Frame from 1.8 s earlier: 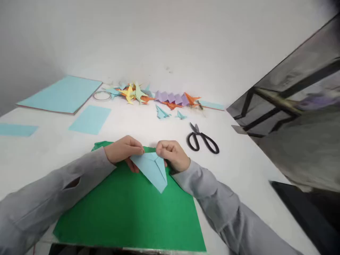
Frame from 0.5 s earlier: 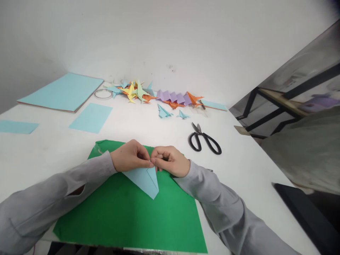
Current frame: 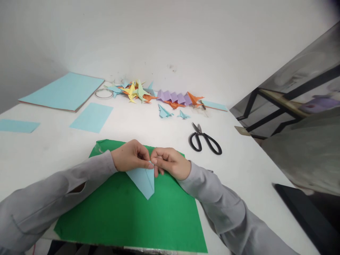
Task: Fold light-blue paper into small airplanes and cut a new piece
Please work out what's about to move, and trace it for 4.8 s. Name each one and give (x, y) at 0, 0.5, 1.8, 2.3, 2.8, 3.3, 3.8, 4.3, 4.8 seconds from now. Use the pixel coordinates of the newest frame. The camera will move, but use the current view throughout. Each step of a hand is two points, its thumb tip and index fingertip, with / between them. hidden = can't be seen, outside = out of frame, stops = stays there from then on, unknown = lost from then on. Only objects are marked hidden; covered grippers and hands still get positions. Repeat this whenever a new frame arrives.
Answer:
partly folded light-blue paper airplane: (144, 178) (145, 176) (146, 173) (151, 178) (154, 177) (152, 182) (148, 177) (147, 160) (147, 156)
left hand: (154, 168)/(145, 169) (155, 165)/(147, 166) (150, 160)/(147, 162) (153, 164)/(148, 169) (156, 160)/(148, 163) (159, 166)/(147, 167) (159, 160)/(145, 162) (154, 149)/(145, 151) (156, 150)/(143, 153)
right hand: (149, 161)/(152, 165) (152, 154)/(153, 162) (150, 160)/(156, 164) (153, 165)/(158, 166) (154, 163)/(161, 166) (152, 171)/(166, 172) (149, 166)/(169, 167) (156, 148)/(168, 165) (150, 155)/(152, 161)

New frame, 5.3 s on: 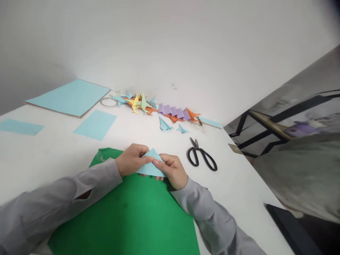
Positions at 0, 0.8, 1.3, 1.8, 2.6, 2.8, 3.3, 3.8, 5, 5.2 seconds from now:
partly folded light-blue paper airplane: (151, 164) (150, 154) (151, 158) (153, 158) (156, 153) (156, 151) (153, 157) (153, 156) (146, 161) (146, 156)
left hand: (158, 159)/(149, 161) (155, 148)/(150, 154) (157, 153)/(150, 155) (158, 152)/(150, 155) (155, 146)/(139, 153) (155, 145)/(137, 151) (157, 153)/(149, 157) (156, 151)/(144, 156) (153, 145)/(145, 150) (152, 141)/(144, 147)
right hand: (152, 159)/(152, 167) (152, 148)/(153, 157) (153, 150)/(154, 158) (155, 148)/(155, 156) (159, 144)/(159, 153) (160, 143)/(160, 152) (156, 146)/(154, 155) (156, 145)/(156, 154) (149, 150)/(155, 161) (156, 145)/(156, 161)

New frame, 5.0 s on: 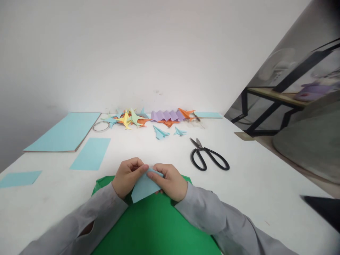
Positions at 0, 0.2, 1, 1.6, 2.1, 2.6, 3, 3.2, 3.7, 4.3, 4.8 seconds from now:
left hand: (149, 165)/(142, 172) (146, 161)/(140, 169) (147, 163)/(147, 168) (149, 169)/(152, 164) (149, 170)/(152, 165) (152, 173)/(154, 170) stops
right hand: (145, 172)/(155, 181) (150, 166)/(156, 181) (150, 171)/(151, 175) (152, 167)/(155, 175) (153, 168)/(155, 175) (150, 172)/(156, 180) (149, 171)/(157, 183) (150, 171)/(156, 184) (149, 172)/(157, 184) (148, 177)/(153, 183) (147, 179)/(154, 184)

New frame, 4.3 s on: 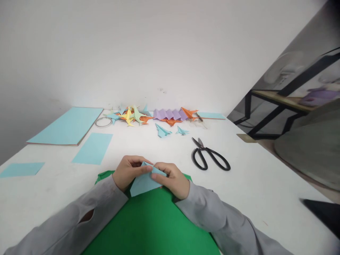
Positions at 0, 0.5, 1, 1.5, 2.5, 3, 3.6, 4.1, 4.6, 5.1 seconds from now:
left hand: (153, 168)/(153, 167) (154, 167)/(153, 167) (152, 164)/(153, 164) (154, 169)/(154, 165) (153, 167)/(152, 166) (154, 166)/(151, 168) (152, 163)/(150, 169) (152, 164)/(149, 171) (154, 167)/(149, 173) (150, 161)/(145, 168)
right hand: (150, 173)/(155, 180) (149, 175)/(156, 180) (152, 168)/(154, 178) (153, 166)/(154, 176) (152, 168)/(155, 179) stops

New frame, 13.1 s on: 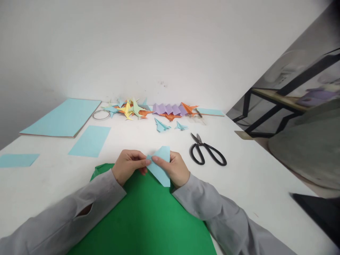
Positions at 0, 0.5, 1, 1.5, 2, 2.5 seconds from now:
partly folded light-blue paper airplane: (160, 164) (158, 168) (158, 156) (156, 152) (155, 151) (156, 153)
left hand: (153, 161)/(148, 163) (153, 162)/(150, 161) (150, 154)/(146, 156) (151, 156)/(149, 165) (150, 154)/(148, 164) (151, 157)/(148, 166)

